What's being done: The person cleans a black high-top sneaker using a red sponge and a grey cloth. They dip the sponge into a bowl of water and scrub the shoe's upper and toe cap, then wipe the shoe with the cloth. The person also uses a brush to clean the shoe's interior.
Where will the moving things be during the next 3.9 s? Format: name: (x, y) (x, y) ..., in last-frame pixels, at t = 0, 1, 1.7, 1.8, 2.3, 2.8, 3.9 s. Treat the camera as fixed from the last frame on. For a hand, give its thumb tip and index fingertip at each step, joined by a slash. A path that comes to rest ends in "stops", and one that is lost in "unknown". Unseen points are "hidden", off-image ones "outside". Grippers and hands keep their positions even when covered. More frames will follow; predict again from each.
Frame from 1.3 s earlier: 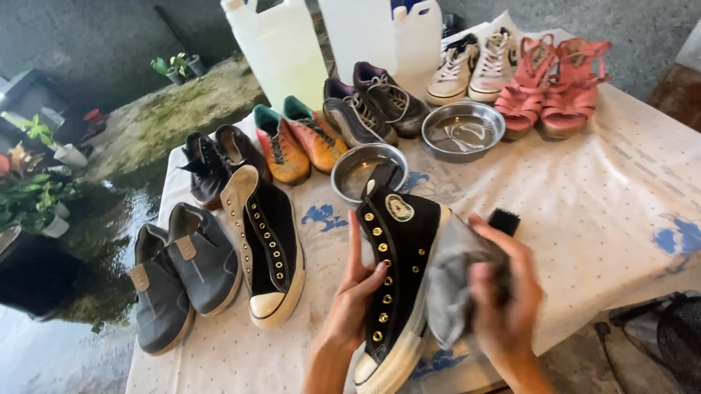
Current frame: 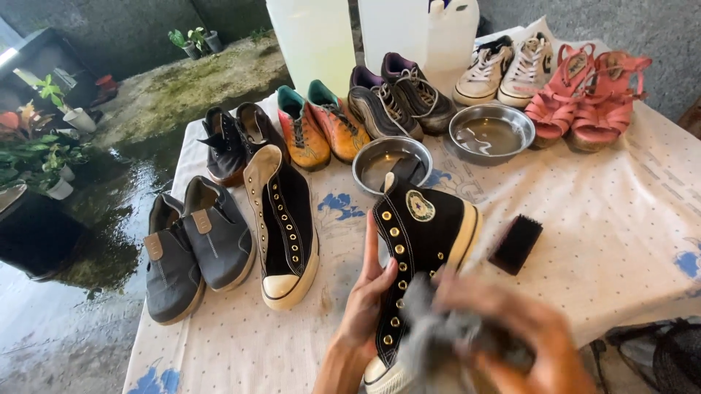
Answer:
black high-top sneaker: (416, 274) (426, 281) (439, 273) (445, 270) (418, 273) (416, 265) (440, 308)
grey cloth: (451, 337) hidden (445, 327) (420, 344) (600, 268) (433, 298) (637, 226)
left hand: (399, 258)/(370, 212) (407, 248)/(392, 200) (425, 253)/(408, 200) (422, 257)/(406, 201) (399, 254)/(399, 190) (408, 255)/(407, 190) (394, 352)/(395, 265)

